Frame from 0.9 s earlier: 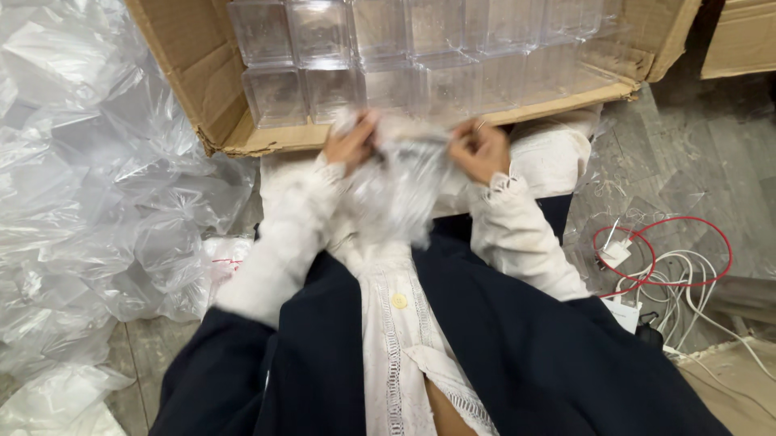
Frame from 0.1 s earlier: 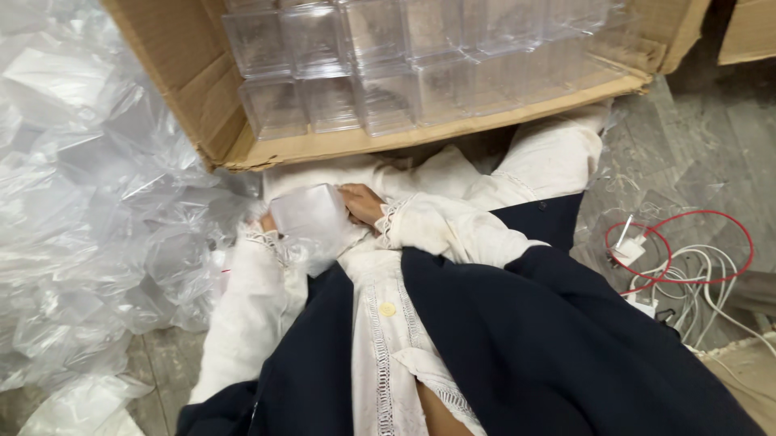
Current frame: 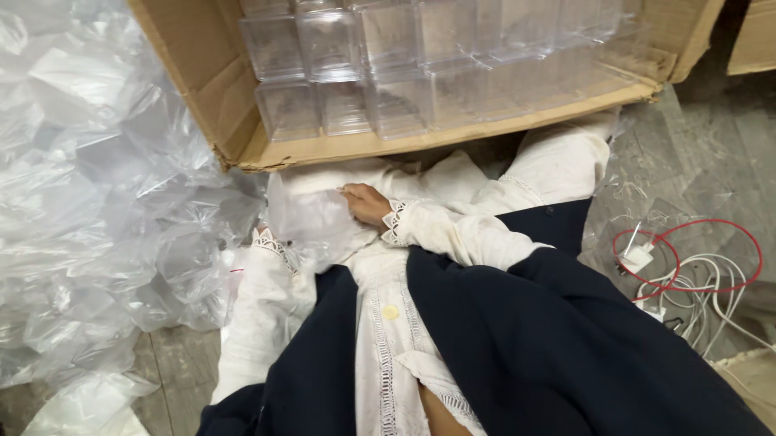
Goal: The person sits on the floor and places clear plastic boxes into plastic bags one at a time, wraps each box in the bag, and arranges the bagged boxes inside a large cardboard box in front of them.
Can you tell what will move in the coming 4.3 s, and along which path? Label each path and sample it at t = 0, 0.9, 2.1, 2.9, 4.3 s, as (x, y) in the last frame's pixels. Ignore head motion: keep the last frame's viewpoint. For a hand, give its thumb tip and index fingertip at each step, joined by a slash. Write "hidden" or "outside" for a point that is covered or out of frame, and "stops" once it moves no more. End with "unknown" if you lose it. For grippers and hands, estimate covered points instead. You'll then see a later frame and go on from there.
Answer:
clear plastic bag: hidden hidden (349, 155) (340, 163) (383, 182)
clear plastic box: hidden (530, 15) (453, 92) (456, 98) (456, 98)
left hand: (297, 207)/(300, 199) (46, 179)/(58, 176) (320, 114)/(350, 112) (293, 112)/(313, 113) (379, 149)/(380, 145)
right hand: (338, 197)/(333, 203) (493, 25)/outside (426, 102)/(465, 52) (384, 193)/(386, 183) (418, 138)/(409, 145)

